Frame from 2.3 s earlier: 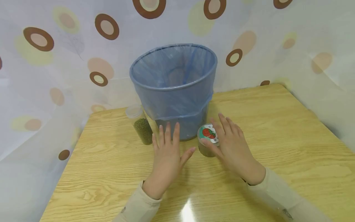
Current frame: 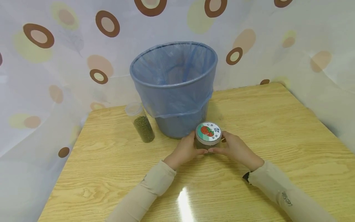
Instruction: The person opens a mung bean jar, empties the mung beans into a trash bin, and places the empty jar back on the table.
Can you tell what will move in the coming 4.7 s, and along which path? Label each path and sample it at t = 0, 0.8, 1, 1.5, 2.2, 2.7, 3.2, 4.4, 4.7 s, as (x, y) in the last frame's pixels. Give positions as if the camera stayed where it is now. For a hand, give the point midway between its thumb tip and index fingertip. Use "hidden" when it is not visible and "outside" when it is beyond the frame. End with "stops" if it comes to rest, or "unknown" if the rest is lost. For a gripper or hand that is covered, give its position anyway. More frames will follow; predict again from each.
wide clear plastic jar: (207, 144) (193, 145) (190, 144) (187, 140) stops
round jar lid with tomato label: (209, 133) (196, 132) (192, 131) (190, 127) stops
left hand: (206, 139) (197, 139) (193, 138) (191, 134) stops
right hand: (215, 141) (203, 143) (200, 143) (200, 130) (192, 126) stops

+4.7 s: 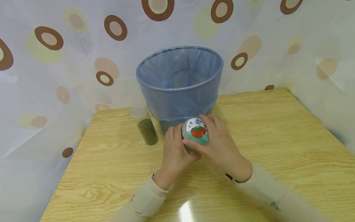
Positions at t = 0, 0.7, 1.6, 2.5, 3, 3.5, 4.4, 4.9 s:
wide clear plastic jar: (191, 145) (191, 145) (192, 148) (192, 145) (192, 146) (194, 150) (204, 177) (203, 188)
round jar lid with tomato label: (196, 131) (198, 132) (198, 136) (198, 131) (200, 134) (201, 137) (207, 161) (208, 167)
left hand: (197, 138) (198, 139) (198, 142) (197, 137) (198, 140) (201, 143) (207, 169) (204, 178)
right hand: (197, 129) (197, 129) (196, 133) (199, 127) (199, 130) (199, 136) (205, 160) (206, 166)

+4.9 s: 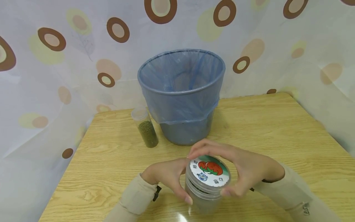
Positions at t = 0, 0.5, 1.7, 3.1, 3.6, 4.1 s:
wide clear plastic jar: (204, 193) (202, 185) (194, 180) stops
round jar lid with tomato label: (209, 171) (214, 158) (225, 132) (224, 140) (222, 140) (223, 143)
left hand: (205, 183) (204, 177) (199, 174) (195, 174) stops
right hand: (206, 171) (213, 153) (224, 129) (226, 137) (224, 137) (225, 141)

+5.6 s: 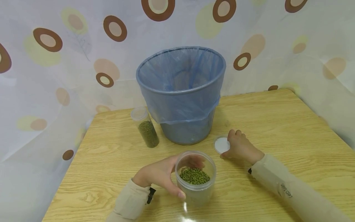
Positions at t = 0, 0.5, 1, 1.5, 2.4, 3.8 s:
wide clear plastic jar: (196, 180) (191, 164) (169, 134) (142, 93) (132, 46) (155, 51)
left hand: (198, 173) (195, 160) (175, 133) (151, 92) (141, 50) (162, 55)
right hand: (227, 148) (224, 142) (219, 143) stops

